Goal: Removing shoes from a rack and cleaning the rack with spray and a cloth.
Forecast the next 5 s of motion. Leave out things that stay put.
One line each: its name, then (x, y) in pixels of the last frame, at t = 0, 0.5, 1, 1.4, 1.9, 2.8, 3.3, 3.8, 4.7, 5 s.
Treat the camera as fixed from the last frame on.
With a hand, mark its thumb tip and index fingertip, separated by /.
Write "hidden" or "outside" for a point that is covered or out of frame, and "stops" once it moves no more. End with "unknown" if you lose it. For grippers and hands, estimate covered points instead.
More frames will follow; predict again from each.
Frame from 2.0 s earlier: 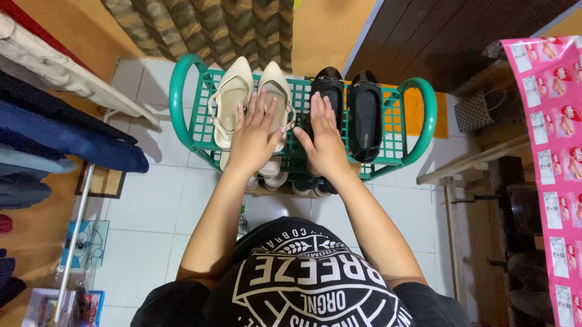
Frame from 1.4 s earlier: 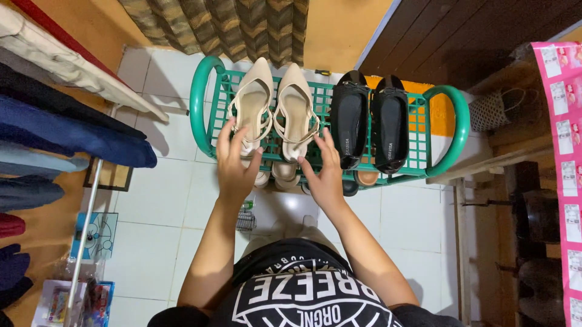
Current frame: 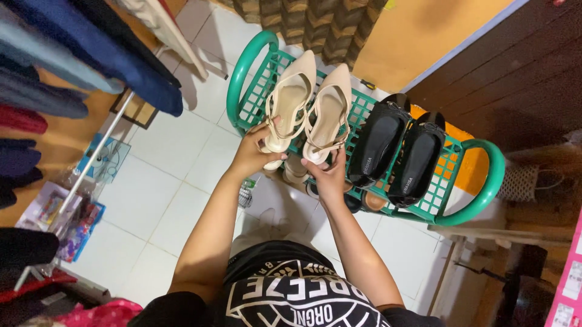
beige pointed slingback shoe: (290, 102) (192, 132) (91, 226) (102, 233) (149, 215) (209, 200) (215, 203) (210, 199) stops
beige pointed slingback shoe: (329, 114) (243, 122) (143, 194) (152, 211) (171, 202) (220, 195) (227, 198) (232, 197) (228, 192) (228, 192)
left hand: (285, 160)/(281, 118) (244, 195)/(214, 158) (193, 263)/(159, 242) (206, 277)/(177, 260) (223, 268)/(202, 253) (251, 232)/(240, 225) (254, 232)/(243, 225) (256, 226)/(242, 219) (257, 236)/(246, 228) (244, 224)/(233, 217)
right hand: (304, 161)/(334, 134) (266, 188)/(288, 139) (214, 246)/(221, 195) (223, 261)/(231, 219) (227, 249)/(231, 219) (250, 222)/(254, 203) (255, 222)/(255, 204) (261, 219)/(259, 207) (266, 219)/(265, 208) (247, 217)/(246, 205)

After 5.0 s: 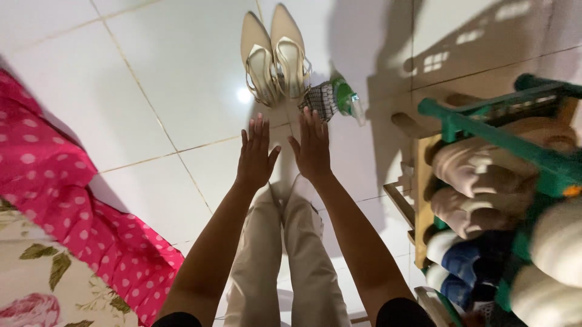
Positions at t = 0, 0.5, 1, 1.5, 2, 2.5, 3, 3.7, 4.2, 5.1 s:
left hand: (280, 147)/(264, 119) (298, 230)/(260, 173) unknown
right hand: (290, 137)/(301, 112) (296, 218)/(324, 164) unknown

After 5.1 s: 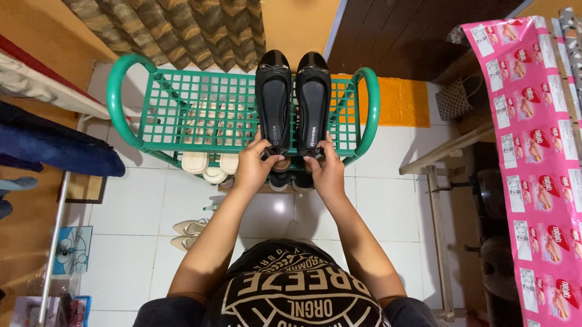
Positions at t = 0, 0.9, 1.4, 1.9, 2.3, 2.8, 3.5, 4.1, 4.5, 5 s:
black ballet flat: (274, 102) (200, 105) (133, 160) (63, 281) outside outside (193, 320) (215, 280) (224, 271) (227, 270)
black ballet flat: (313, 104) (244, 92) (173, 133) (91, 229) (99, 291) (153, 318) (202, 297) (222, 266) (228, 259) (229, 259)
left hand: (281, 157)/(270, 149) (221, 177)/(213, 170) (178, 226)/(166, 228) (131, 313)/(122, 321) outside outside outside (247, 285)/(246, 287) (250, 273)/(247, 274) (254, 273)/(250, 275)
right hand: (308, 157)/(317, 146) (255, 164)/(260, 152) (203, 203)/(205, 192) (151, 276)/(147, 263) (157, 323)/(150, 314) outside (244, 309)/(241, 303) (253, 273)/(252, 268) (254, 264)/(252, 259) (255, 261)/(252, 259)

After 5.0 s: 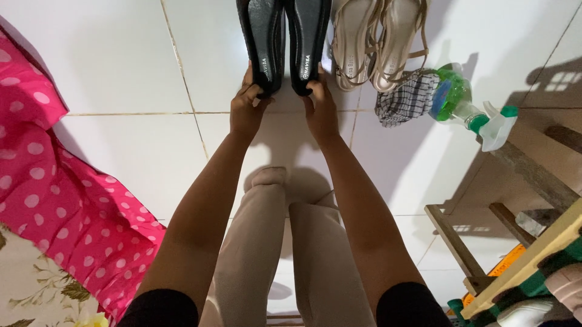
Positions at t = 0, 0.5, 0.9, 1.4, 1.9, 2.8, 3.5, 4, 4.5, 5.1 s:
black ballet flat: (307, 41) (320, 37) stops
left hand: (272, 100)/(264, 92) (276, 133)/(274, 115) (365, 245)/(344, 178) outside outside unknown
right hand: (303, 92)/(307, 85) (301, 138)/(318, 109) (354, 242)/(379, 205) outside outside unknown

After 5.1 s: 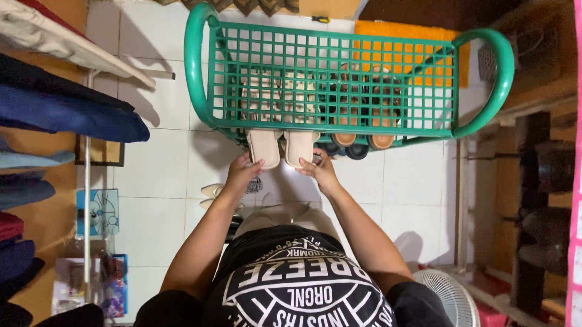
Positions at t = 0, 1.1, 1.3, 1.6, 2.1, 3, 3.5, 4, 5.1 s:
cream strapped slide sandal: (262, 125) (191, 245) (184, 270) (194, 293) (227, 289) (270, 251) (269, 251) (262, 243) (262, 243)
cream strapped slide sandal: (300, 125) (215, 218) (205, 240) (209, 269) (233, 272) (272, 238) (270, 239) (264, 232) (264, 232)
left hand: (262, 161)/(257, 153) (224, 273)/(212, 266) (222, 294)/(210, 289) (231, 318)/(223, 312) (257, 314)/(252, 308) (294, 264)/(290, 262) (297, 260)/(290, 260) (288, 263)/(287, 262) (215, 302)/(187, 299)
right hand: (301, 159)/(308, 150) (252, 240)/(250, 220) (246, 258)/(244, 237) (251, 282)/(252, 260) (272, 282)/(276, 265) (301, 241)/(300, 232) (299, 243)/(297, 233) (297, 246)/(297, 242) (224, 299)/(208, 276)

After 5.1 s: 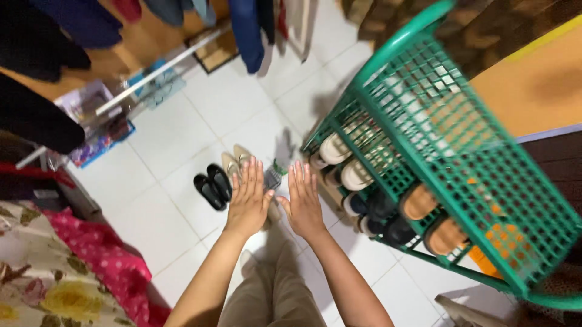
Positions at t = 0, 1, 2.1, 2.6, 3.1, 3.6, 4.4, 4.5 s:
left hand: (271, 191)/(257, 163) (366, 190)/(387, 149) (463, 283)/(493, 253) (468, 257)/(472, 243) (432, 210)/(436, 200) (476, 229)/(473, 218) (454, 223)/(458, 211) (462, 225)/(461, 216)
right hand: (277, 198)/(292, 167) (370, 194)/(422, 177) (451, 290)/(497, 298) (465, 276)/(500, 281) (476, 273)/(485, 268) (459, 269)/(465, 269) (465, 267)/(477, 270) (454, 265)/(465, 269)

